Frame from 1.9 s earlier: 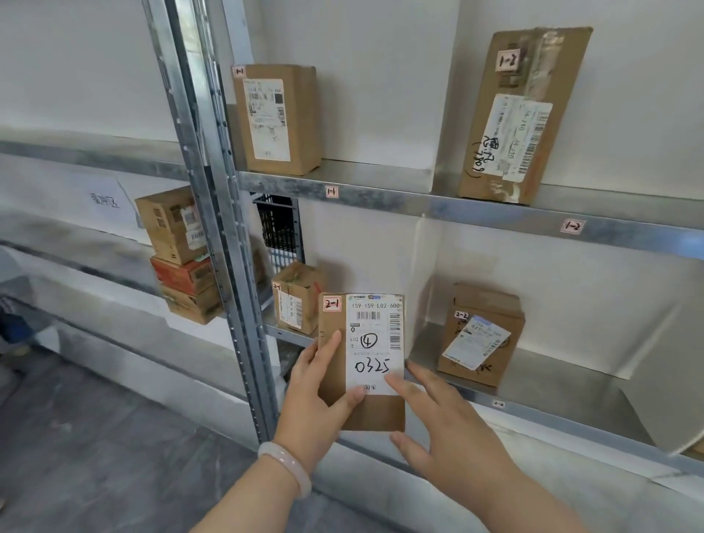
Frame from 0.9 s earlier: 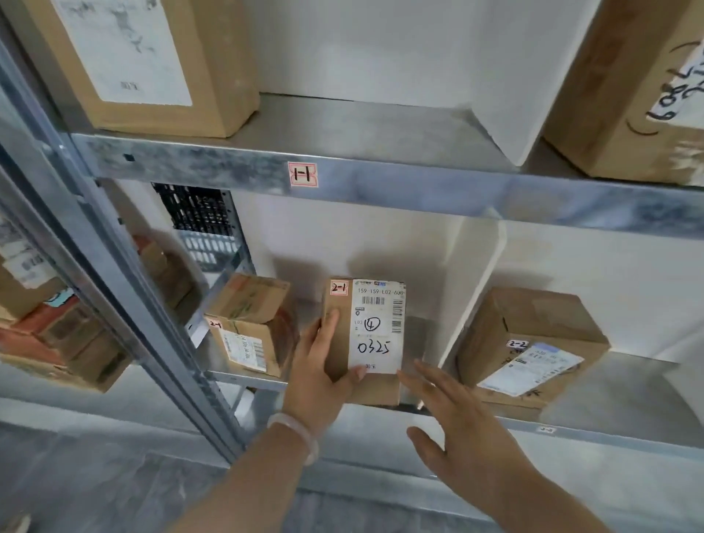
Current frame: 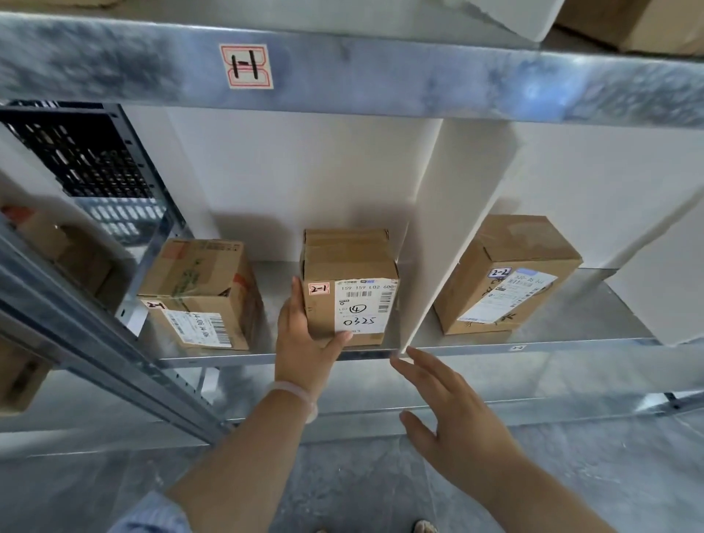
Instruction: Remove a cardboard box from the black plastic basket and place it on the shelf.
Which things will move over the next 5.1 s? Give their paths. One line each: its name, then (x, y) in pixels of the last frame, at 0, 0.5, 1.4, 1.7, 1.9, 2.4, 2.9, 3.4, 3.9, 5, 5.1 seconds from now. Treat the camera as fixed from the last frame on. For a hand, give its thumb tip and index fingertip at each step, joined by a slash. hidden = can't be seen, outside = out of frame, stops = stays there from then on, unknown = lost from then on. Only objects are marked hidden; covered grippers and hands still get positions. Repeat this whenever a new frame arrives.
cardboard box with label marked 0325: (350, 288) (352, 304) stops
left hand: (348, 333)/(305, 287) (307, 385)/(275, 330) unknown
right hand: (400, 412)/(393, 355) (337, 413)/(318, 354) unknown

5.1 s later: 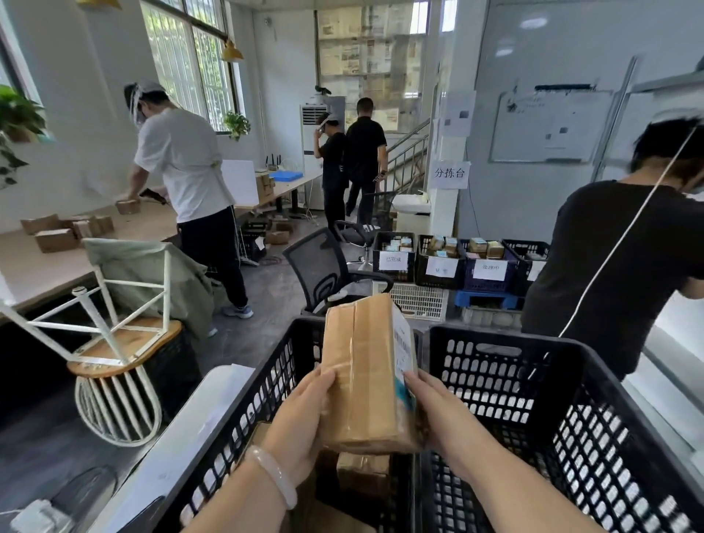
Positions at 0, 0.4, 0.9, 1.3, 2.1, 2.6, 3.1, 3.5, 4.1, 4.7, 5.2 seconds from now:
cardboard box with teal and white label: (370, 374) (371, 383) (361, 364) (368, 428) (414, 383) outside hidden hidden hidden hidden hidden
left hand: (337, 373)/(347, 369) (355, 388)/(324, 355) (353, 388)/(300, 359) (356, 435)/(351, 363) (394, 385)/(370, 324) outside unknown
right hand: (400, 372)/(397, 364) (396, 389)/(410, 350) (398, 388)/(431, 349) (396, 391)/(400, 343) (429, 391)/(464, 340) outside unknown

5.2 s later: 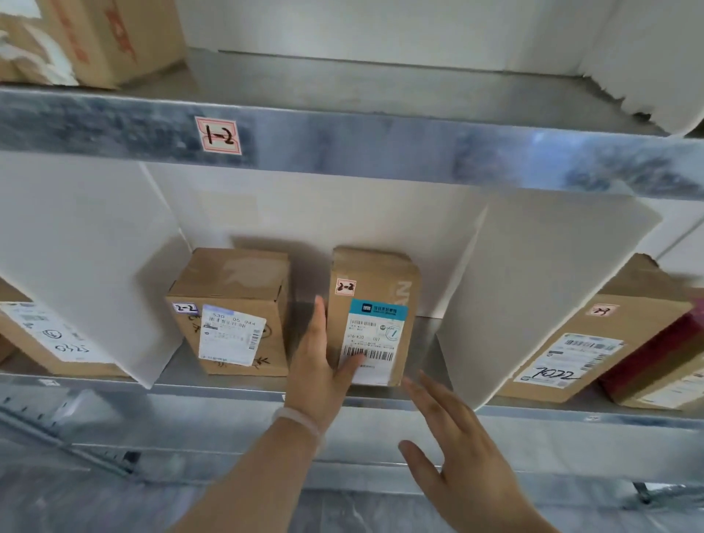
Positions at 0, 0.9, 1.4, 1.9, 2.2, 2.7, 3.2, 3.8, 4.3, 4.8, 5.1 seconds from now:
cardboard box with teal and white label: (372, 316) (356, 354) stops
left hand: (365, 351)/(320, 299) (253, 475)/(214, 424) unknown
right hand: (402, 445)/(407, 377) (291, 503)/(282, 419) unknown

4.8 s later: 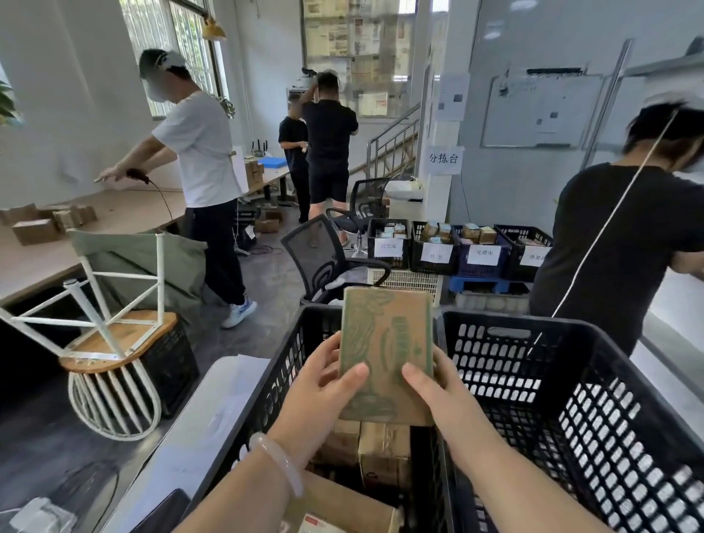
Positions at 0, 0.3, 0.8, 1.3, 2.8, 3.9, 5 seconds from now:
left hand: (365, 362)/(350, 331) (342, 368)/(345, 348) (346, 367)/(357, 365) (369, 367)/(347, 339) unknown
right hand: (406, 364)/(412, 334) (432, 352)/(412, 345) (422, 359)/(415, 340) (406, 378)/(426, 334) unknown

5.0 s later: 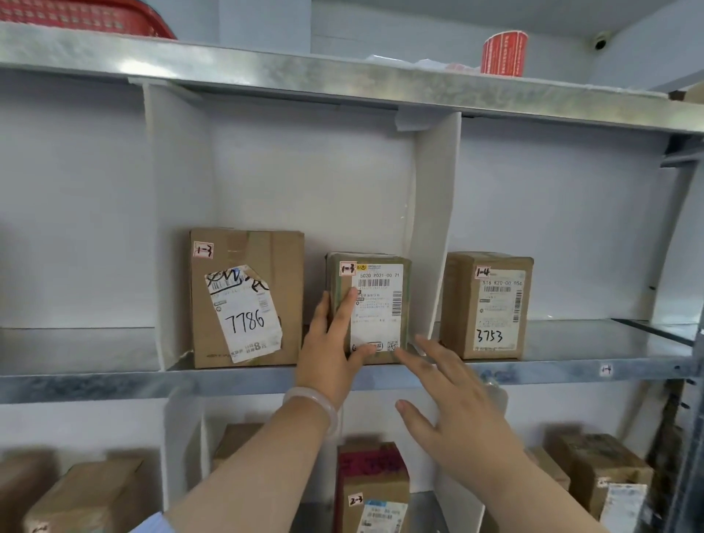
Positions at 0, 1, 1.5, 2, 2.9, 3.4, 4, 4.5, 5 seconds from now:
left hand: (373, 342)/(356, 286) (307, 397)/(288, 340) outside unknown
right hand: (398, 402)/(394, 347) (326, 432)/(320, 374) outside unknown

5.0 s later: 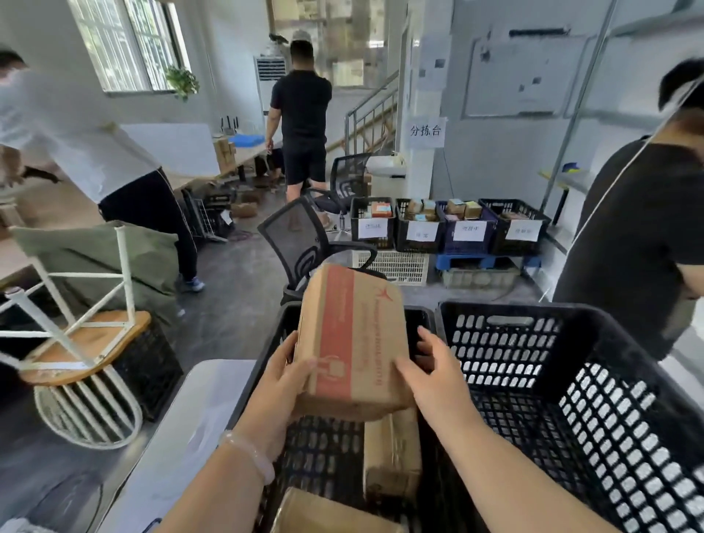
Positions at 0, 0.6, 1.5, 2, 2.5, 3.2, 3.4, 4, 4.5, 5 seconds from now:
cardboard box with red print: (352, 342) (403, 340) (371, 323) (386, 337) (404, 403) outside outside hidden hidden hidden
left hand: (317, 354)/(304, 328) (376, 353)/(365, 329) (353, 348)/(317, 310) (348, 348)/(271, 299) (395, 396)/(390, 316) outside/(691, 286) outside unknown
right hand: (398, 348)/(415, 320) (430, 342)/(442, 326) (405, 355)/(469, 317) (420, 362)/(458, 310) (449, 363)/(448, 311) outside outside unknown

